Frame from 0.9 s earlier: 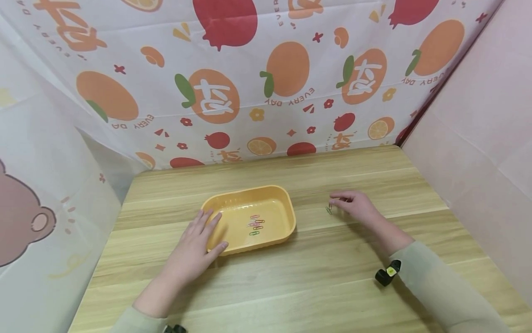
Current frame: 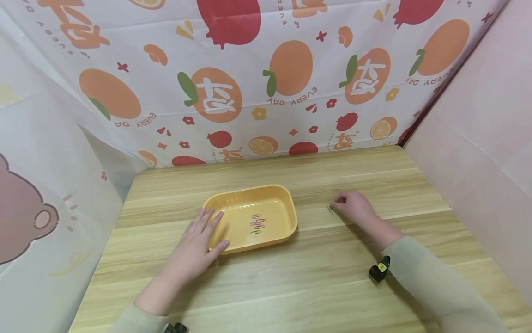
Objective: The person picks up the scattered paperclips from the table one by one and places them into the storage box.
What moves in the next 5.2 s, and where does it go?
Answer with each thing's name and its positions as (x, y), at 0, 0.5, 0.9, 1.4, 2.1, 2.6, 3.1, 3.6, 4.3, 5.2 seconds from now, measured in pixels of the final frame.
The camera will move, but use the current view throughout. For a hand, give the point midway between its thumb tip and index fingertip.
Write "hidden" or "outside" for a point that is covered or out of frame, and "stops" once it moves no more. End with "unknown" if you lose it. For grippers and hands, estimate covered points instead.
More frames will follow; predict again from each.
red paperclip: (332, 204) (332, 204) (332, 204) (332, 204) (334, 205) (335, 207) (335, 205) (334, 197) (327, 192) (300, 187)
right hand: (319, 205) (319, 205) (318, 205) (320, 206) (323, 210) (323, 212) (322, 211) (318, 199) (314, 192) (286, 188)

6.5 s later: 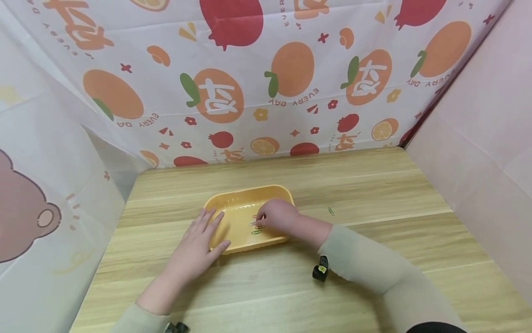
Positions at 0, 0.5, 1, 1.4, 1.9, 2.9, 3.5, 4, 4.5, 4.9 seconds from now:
right hand: (242, 227) (244, 231) (243, 229) (241, 221) (249, 209) (297, 202) (313, 204) (315, 210) stops

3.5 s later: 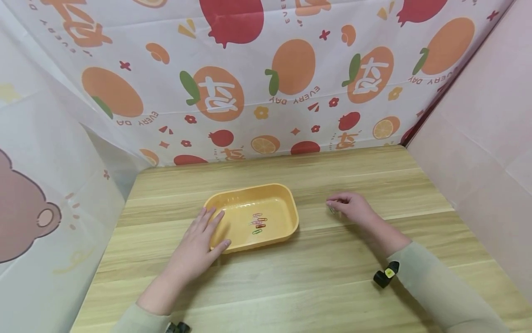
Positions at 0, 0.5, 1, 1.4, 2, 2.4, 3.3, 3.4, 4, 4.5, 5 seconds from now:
green paperclip: (332, 210) (332, 210) (331, 211) (332, 211) (331, 211) (331, 211) (335, 212) (335, 211) (335, 204) (332, 199) (330, 198)
right hand: (314, 203) (316, 209) (318, 211) (319, 210) (321, 212) (321, 213) (323, 211) (323, 210) (321, 205) (318, 201) (317, 200)

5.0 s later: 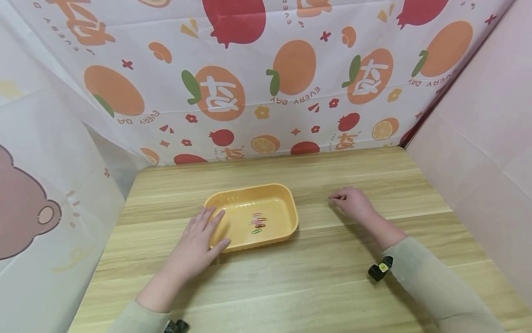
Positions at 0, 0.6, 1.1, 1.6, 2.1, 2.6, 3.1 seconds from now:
green paperclip: (329, 198) (323, 194) (304, 189) (276, 191) (258, 201) (250, 222) (253, 225)
right hand: (316, 200) (309, 196) (290, 191) (264, 192) (244, 203) (239, 224) (240, 225)

